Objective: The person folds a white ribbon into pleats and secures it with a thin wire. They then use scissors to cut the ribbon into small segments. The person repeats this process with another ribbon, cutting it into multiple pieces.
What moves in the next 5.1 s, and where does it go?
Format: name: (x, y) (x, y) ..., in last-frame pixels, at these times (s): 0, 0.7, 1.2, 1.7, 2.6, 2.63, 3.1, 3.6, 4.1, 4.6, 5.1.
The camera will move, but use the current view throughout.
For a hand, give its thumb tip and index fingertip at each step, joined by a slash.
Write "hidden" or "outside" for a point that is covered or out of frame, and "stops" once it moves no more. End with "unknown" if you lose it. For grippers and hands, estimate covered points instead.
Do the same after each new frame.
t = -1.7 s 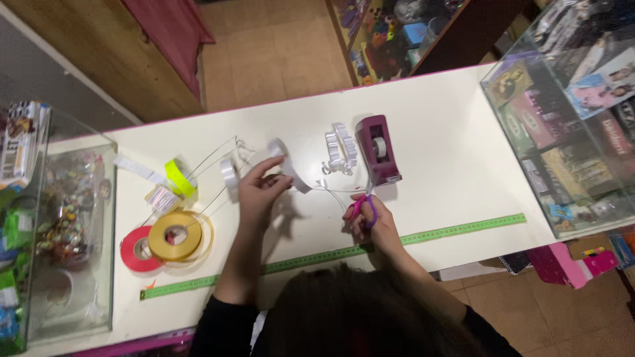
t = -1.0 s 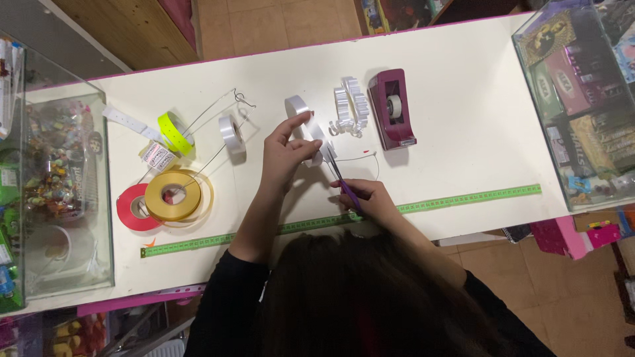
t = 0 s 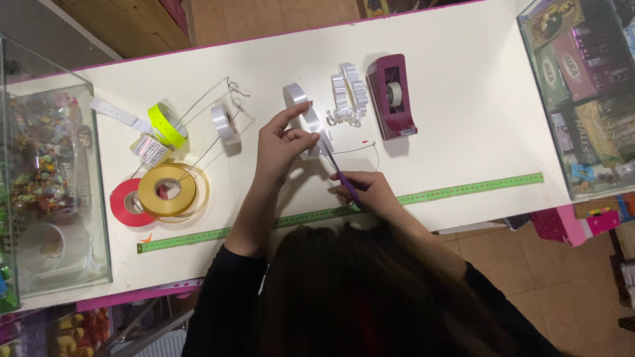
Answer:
looped white ribbon strip: (307, 111) (306, 111) (314, 113) (315, 112) (324, 112) (324, 112) (323, 114) (332, 117) stops
left hand: (317, 138)/(305, 109) (317, 146)/(307, 113) (325, 151)/(316, 114) (325, 151)/(316, 116) (337, 159)/(331, 122) (338, 159)/(331, 122) (328, 143)/(320, 117) (339, 151)/(329, 123) (340, 150)/(331, 124) (337, 152)/(329, 126) (339, 157)/(331, 125)
right hand: (335, 190)/(332, 179) (334, 189)/(331, 178) (335, 188)/(333, 175) (336, 188)/(335, 176) (340, 183)/(337, 172) stops

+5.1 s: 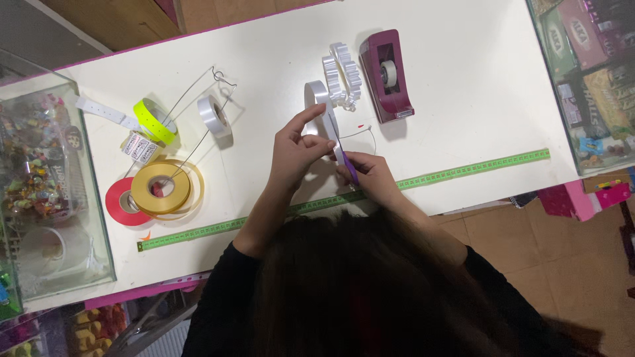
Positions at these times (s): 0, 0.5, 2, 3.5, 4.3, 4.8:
looped white ribbon strip: (324, 107) (324, 106) (332, 113) (319, 125) (317, 129) (316, 129)
left hand: (332, 145)/(323, 112) (339, 148)/(327, 107) (335, 146)/(331, 121) (329, 141)/(325, 148) (320, 134)/(320, 145) (316, 136)/(317, 146)

